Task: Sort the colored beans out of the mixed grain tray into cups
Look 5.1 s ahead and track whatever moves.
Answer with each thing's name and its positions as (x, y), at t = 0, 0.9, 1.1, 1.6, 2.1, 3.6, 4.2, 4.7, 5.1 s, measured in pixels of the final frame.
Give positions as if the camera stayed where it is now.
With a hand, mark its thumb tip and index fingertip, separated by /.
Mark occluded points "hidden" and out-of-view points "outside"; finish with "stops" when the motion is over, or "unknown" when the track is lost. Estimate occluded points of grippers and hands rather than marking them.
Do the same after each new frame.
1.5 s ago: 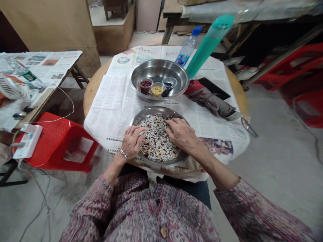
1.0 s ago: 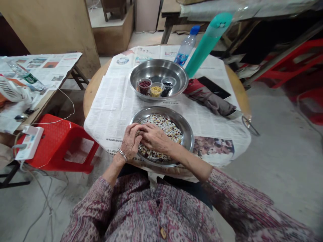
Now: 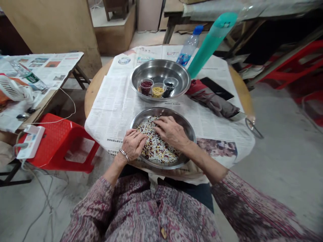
left hand: (146, 138)/(148, 140) (145, 138)/(147, 138) (145, 138)/(147, 138) (143, 137)/(147, 132) (144, 137)/(147, 133) (142, 136)/(146, 133) (147, 139)/(151, 129) (152, 126)/(156, 125) (154, 127)/(159, 121)
right hand: (155, 128)/(151, 125) (151, 140)/(145, 140) (162, 132)/(160, 127) (146, 150)/(139, 151) (162, 126)/(159, 124) (150, 154)/(143, 155) (168, 138)/(166, 132) (161, 126)/(156, 125) (169, 128)/(162, 126)

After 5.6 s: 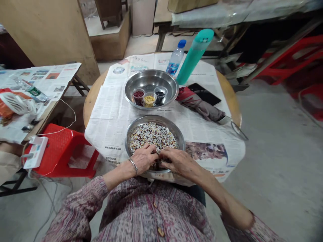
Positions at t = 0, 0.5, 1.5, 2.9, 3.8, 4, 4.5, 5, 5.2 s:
left hand: (155, 160)/(155, 160) (164, 161)/(169, 161) (156, 158)/(158, 149) (143, 142)/(146, 140) (159, 146)/(162, 142) (160, 149)/(163, 147) (160, 145)/(163, 143) (138, 147)/(141, 148) (138, 149)/(142, 150)
right hand: (162, 161)/(161, 160) (169, 134)/(160, 132) (174, 151)/(169, 146) (175, 151)/(171, 146) (177, 151)/(171, 146) (179, 152)/(173, 146) (179, 152)/(175, 147) (169, 146)/(166, 143) (157, 139)/(159, 134)

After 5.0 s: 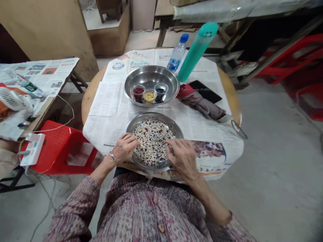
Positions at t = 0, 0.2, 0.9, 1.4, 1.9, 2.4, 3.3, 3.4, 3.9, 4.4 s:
left hand: (137, 145)/(141, 146) (137, 147)/(141, 148) (136, 148)/(140, 148) (137, 147)/(141, 145) (135, 145)/(140, 137) (136, 147)/(142, 143) (138, 147)/(142, 145) (139, 147)/(141, 146) (139, 147)/(138, 151) (139, 147)/(138, 148)
right hand: (168, 144)/(165, 141) (157, 136)/(159, 132) (156, 138)/(151, 136) (148, 146)/(144, 145) (149, 134)/(145, 135) (146, 150)/(143, 151) (153, 157)/(148, 158) (158, 160)/(153, 164) (154, 135)/(152, 133) (142, 141)/(137, 142)

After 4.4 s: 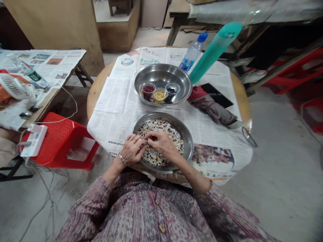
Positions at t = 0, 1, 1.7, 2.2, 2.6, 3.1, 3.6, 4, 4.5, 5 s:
left hand: (146, 146)/(145, 147) (145, 144)/(145, 145) (143, 144)/(143, 139) (143, 144)/(144, 139) (144, 144)/(144, 139) (144, 145)/(145, 140) (145, 145)/(146, 141) (144, 145)/(145, 139) (156, 158)/(164, 151) (156, 131)/(159, 130)
right hand: (149, 140)/(144, 141) (168, 137)/(161, 136) (146, 154)/(141, 151) (162, 138)/(158, 133) (153, 157)/(147, 159) (172, 138)/(168, 135) (155, 143)/(150, 143) (159, 137)/(156, 137) (177, 148)/(173, 148) (178, 152)/(175, 154)

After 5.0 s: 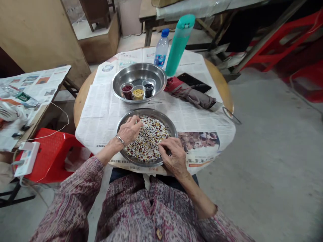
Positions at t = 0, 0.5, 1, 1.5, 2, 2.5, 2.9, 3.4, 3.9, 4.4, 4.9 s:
left hand: (140, 129)/(143, 128) (151, 148)/(153, 145) (139, 127)/(144, 127) (150, 128)/(153, 123) (153, 148)/(153, 146) (156, 144)/(160, 142) (147, 158)/(148, 159) (150, 137)/(155, 132) (141, 144)/(146, 146) (145, 143)/(149, 132) (143, 138)/(147, 139)

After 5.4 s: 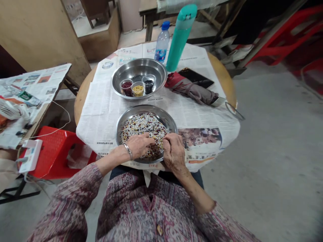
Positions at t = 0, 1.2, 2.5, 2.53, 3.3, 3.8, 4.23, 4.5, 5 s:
left hand: (149, 147)/(153, 146) (151, 125)/(148, 127) (136, 85)/(137, 87) (136, 85)/(137, 87) (140, 145)/(140, 147) (135, 144)/(135, 132) (153, 134)/(152, 121) (149, 134)/(150, 126) (148, 151)/(155, 153)

